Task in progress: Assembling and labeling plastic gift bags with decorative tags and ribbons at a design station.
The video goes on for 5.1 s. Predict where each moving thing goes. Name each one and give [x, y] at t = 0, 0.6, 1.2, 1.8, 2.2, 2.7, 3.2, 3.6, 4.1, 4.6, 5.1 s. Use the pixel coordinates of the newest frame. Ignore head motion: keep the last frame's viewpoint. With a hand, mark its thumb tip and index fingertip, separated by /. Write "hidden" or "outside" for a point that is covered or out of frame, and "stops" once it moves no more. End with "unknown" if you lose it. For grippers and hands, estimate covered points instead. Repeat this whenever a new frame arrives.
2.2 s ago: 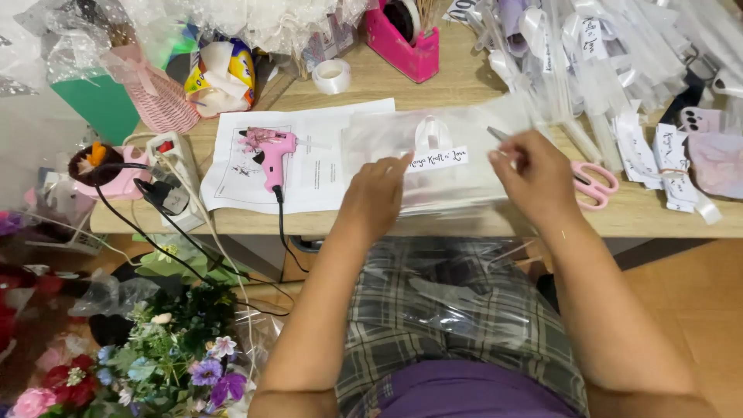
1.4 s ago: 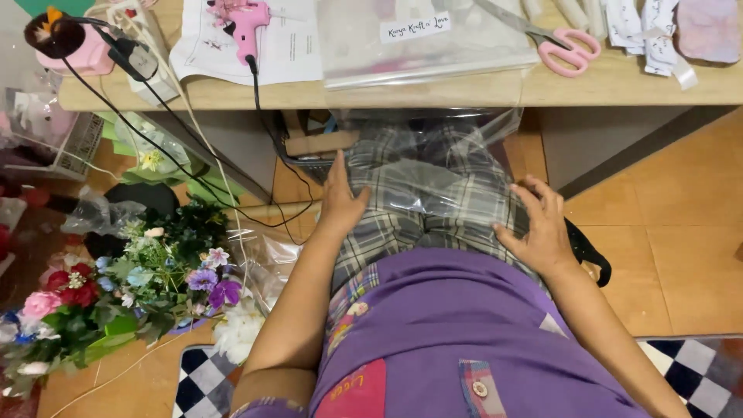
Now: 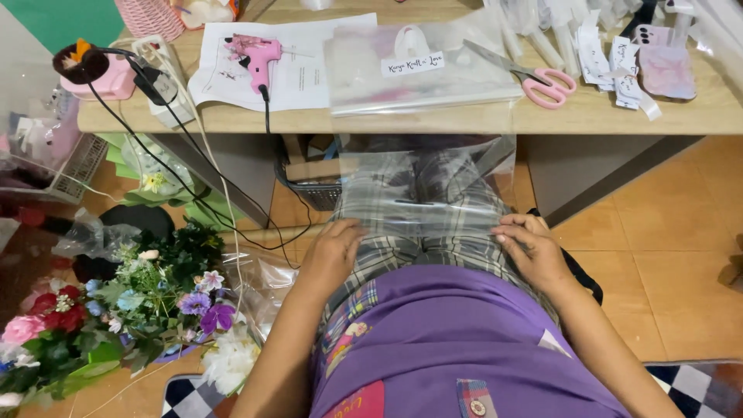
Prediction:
clear plastic gift bag with white label and ribbon handles: [424, 145] [425, 141] [427, 140] [426, 138] [429, 139] [428, 150] [424, 182] [421, 208] [436, 217] [432, 223] [434, 231]
left hand: [358, 240]/[365, 233] [348, 227]/[360, 219] [343, 228]/[354, 210] [342, 229]/[354, 209] [341, 231]/[348, 221] [338, 222]/[336, 240] [346, 258]/[341, 257] [399, 268]/[398, 251] [401, 253]/[399, 251] [417, 259]/[413, 249] [424, 275]/[427, 248]
right hand: [500, 237]/[494, 230] [519, 229]/[522, 210] [523, 228]/[531, 205] [534, 215]/[538, 201] [542, 224]/[546, 214] [552, 214]/[553, 226] [515, 258]/[525, 275] [512, 266]/[522, 277] [492, 264]/[488, 230] [473, 262]/[473, 248] [480, 268]/[476, 253]

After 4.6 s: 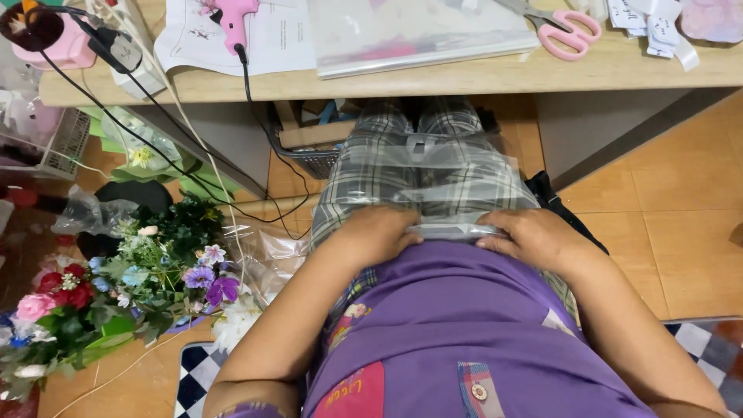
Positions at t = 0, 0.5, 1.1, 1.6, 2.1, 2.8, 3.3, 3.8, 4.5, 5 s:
clear plastic gift bag with white label and ribbon handles: [435, 200] [438, 208] [441, 212] [439, 215] [442, 215] [450, 222] [453, 223] [457, 216] [459, 218] [452, 220]
left hand: [419, 240]/[414, 228] [426, 256]/[430, 226] [409, 224]/[414, 229] [405, 225]/[411, 236] [391, 239]/[411, 227] [385, 223]/[410, 219] [428, 256]/[421, 216] [457, 247]/[417, 227] [452, 239]/[418, 222] [434, 251]/[424, 209]
right hand: [479, 240]/[480, 224] [486, 245]/[482, 229] [487, 242]/[487, 221] [503, 239]/[510, 219] [517, 227]/[531, 219] [534, 251]/[552, 240] [542, 245]/[554, 232] [536, 236]/[557, 212] [522, 252]/[543, 209] [530, 253]/[534, 215]

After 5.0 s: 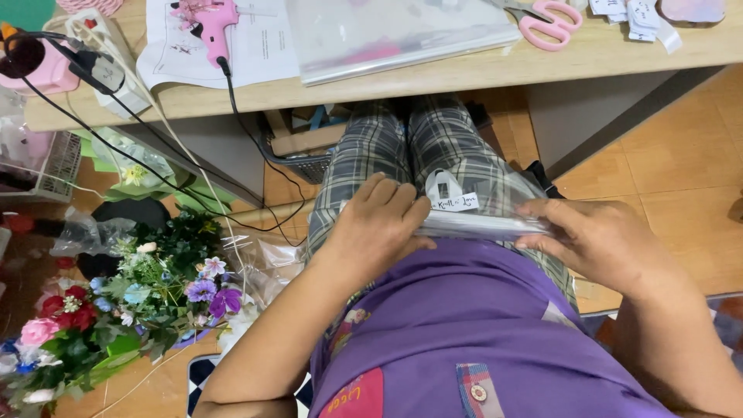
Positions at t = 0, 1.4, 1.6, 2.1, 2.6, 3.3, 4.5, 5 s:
clear plastic gift bag with white label and ribbon handles: [443, 221] [437, 221] [430, 222] [429, 172] [371, 170] [314, 167] [342, 167] [335, 165]
left hand: [428, 252]/[414, 212] [417, 228]/[400, 217] [380, 222]/[392, 221] [408, 186]/[384, 173] [400, 164]/[385, 127] [307, 153]/[296, 107] [359, 164]/[342, 141] [325, 155]/[349, 131]
right hand: [523, 248]/[525, 210] [515, 247]/[510, 214] [509, 266]/[499, 222] [519, 230]/[518, 194] [446, 250]/[456, 213] [489, 284]/[496, 225] [454, 283]/[447, 198] [475, 308]/[434, 220]

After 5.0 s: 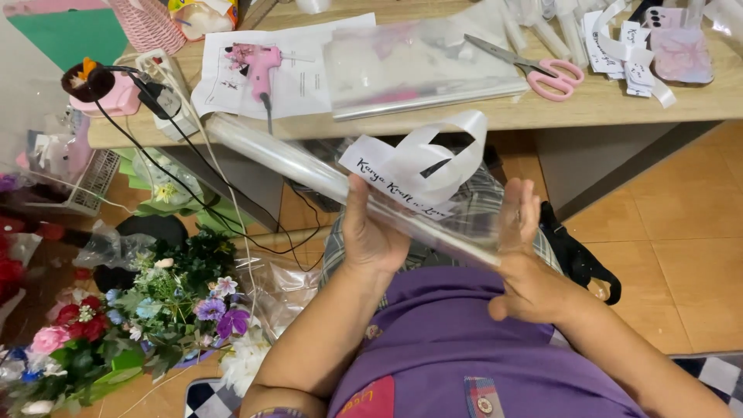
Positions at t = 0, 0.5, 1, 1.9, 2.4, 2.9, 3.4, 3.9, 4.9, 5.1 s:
clear plastic gift bag with white label and ribbon handles: [362, 189] [367, 190] [371, 180] [363, 174] [368, 178] [363, 173] [370, 184] [311, 154] [425, 224] [427, 234]
left hand: [355, 180]/[375, 161] [339, 169]/[371, 148] [392, 170]/[413, 156] [382, 168]/[388, 153] [380, 169]/[393, 156] [378, 164]/[393, 158] [369, 168]/[385, 164] [317, 140]/[324, 143] [395, 203]/[399, 222] [419, 238]/[409, 228]
right hand: [486, 327]/[449, 243] [478, 327]/[461, 231] [471, 327]/[453, 228] [499, 293]/[442, 258] [500, 315]/[441, 230] [484, 320]/[444, 233] [500, 324]/[443, 244] [546, 310]/[457, 251] [526, 254]/[518, 237] [543, 278]/[546, 262]

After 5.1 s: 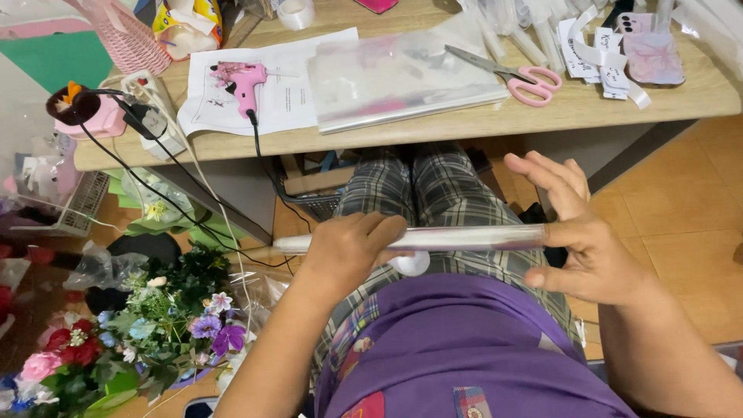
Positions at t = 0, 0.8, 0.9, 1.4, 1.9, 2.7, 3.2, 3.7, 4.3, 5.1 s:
clear plastic gift bag with white label and ribbon handles: [411, 239] [419, 276] [417, 277] [446, 146] [343, 178] [346, 177] [337, 181] [340, 180] [306, 171] [427, 224]
left hand: [404, 244]/[393, 233] [392, 297]/[390, 278] [389, 293]/[389, 282] [185, 159]/[184, 130] [301, 160]/[359, 173] [301, 155]/[353, 174] [292, 154]/[346, 176] [295, 153]/[338, 173] [284, 155]/[316, 162] [429, 257]/[426, 247]
right hand: [523, 277]/[527, 261] [561, 386]/[541, 281] [517, 349]/[549, 283] [568, 199]/[570, 185] [427, 261]/[452, 243] [428, 293]/[451, 239] [473, 299]/[427, 241] [535, 253]/[438, 225] [448, 304]/[441, 257] [524, 193]/[550, 140]

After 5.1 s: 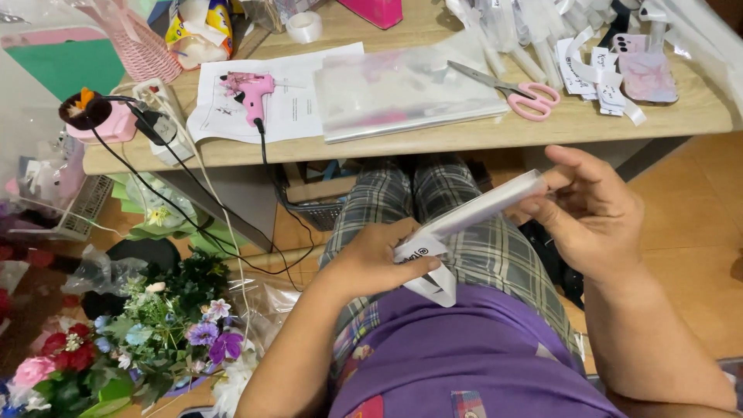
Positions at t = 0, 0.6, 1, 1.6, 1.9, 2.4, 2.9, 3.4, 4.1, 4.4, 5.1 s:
clear plastic gift bag with white label and ribbon handles: [432, 232] [427, 238] [442, 183] [359, 209] [343, 203] [315, 192] [326, 201] [314, 191] [320, 192] [319, 188] [321, 185]
left hand: [433, 264]/[430, 254] [431, 258]/[416, 253] [391, 202]/[397, 180] [323, 171]/[365, 154] [300, 174]/[339, 153] [292, 181]/[330, 166] [286, 172]/[308, 171] [296, 175]/[329, 175] [283, 173]/[317, 165] [298, 169]/[336, 162] [288, 174]/[326, 159]
right hand: [526, 204]/[551, 153] [519, 231]/[520, 215] [523, 263]/[547, 263] [458, 278]/[483, 279] [457, 293]/[467, 268] [524, 231]/[443, 253] [462, 320]/[464, 264] [507, 294]/[450, 267] [447, 303]/[452, 255] [444, 303]/[444, 252] [448, 314]/[449, 253]

